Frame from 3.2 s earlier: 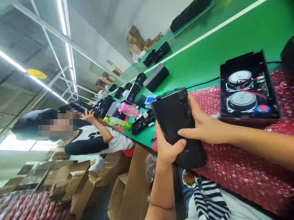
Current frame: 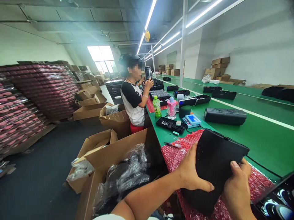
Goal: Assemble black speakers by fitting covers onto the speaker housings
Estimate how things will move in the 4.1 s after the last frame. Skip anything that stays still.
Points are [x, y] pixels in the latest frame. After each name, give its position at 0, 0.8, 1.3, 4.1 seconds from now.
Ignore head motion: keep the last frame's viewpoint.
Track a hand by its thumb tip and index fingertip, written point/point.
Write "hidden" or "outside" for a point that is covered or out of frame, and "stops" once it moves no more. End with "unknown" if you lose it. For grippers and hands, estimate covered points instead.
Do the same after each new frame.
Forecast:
closed black speaker: [214, 170] [213, 170] [215, 172] outside
left hand: [217, 196]/[197, 140] [216, 192]/[198, 140] [213, 191]/[196, 140] [242, 164]/[238, 158]

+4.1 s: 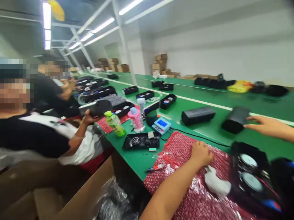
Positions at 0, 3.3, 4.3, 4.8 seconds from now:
closed black speaker: [236, 120] [268, 127] stops
open black speaker housing: [252, 174] [211, 168] [223, 157] [220, 163]
left hand: [212, 155]/[207, 149] [192, 161]/[185, 151] [220, 157]/[209, 145] [101, 193]/[98, 191]
right hand: [242, 118]/[243, 119] outside/[187, 218] unknown

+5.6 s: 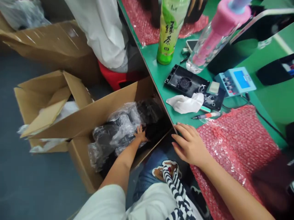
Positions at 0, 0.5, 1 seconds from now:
clear plastic wrap: [119, 130] [117, 130] [125, 125]
left hand: [147, 135]/[146, 128] [123, 134]/[119, 133] [142, 127]/[139, 126]

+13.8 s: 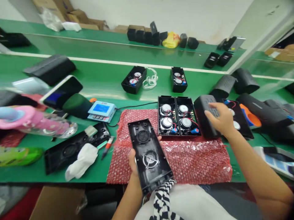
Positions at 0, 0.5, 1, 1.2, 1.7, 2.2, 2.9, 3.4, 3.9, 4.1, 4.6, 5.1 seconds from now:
black speaker cover: [149, 155] [190, 148] [197, 118] [199, 110] [189, 113] [188, 113] [186, 116] stops
open black speaker housing: [134, 79] [134, 79] [134, 79] [134, 79] [134, 79] [134, 79] [134, 79] [149, 78] [131, 88] [117, 109] [117, 133] [119, 127]
open black speaker housing: [179, 79] [179, 79] [179, 79] [179, 79] [179, 79] [179, 79] [179, 79] [190, 79] [187, 71] [173, 72] [142, 127] [142, 130]
right hand: [204, 110]/[206, 104] [204, 123]/[173, 133] unknown

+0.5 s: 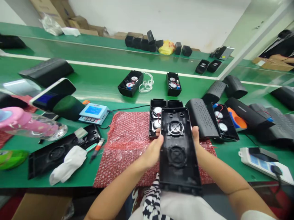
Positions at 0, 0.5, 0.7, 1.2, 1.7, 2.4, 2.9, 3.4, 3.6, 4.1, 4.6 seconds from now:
black speaker cover: [178, 150] [187, 121] [189, 113] [181, 116] [180, 116] [179, 120] stops
open black speaker housing: [130, 83] [130, 83] [130, 83] [130, 83] [130, 83] [130, 83] [143, 82] [123, 91] [107, 111] [106, 135] [108, 129]
open black speaker housing: [174, 84] [174, 84] [174, 84] [174, 84] [174, 84] [174, 84] [182, 84] [178, 77] [161, 77] [129, 129] [130, 131]

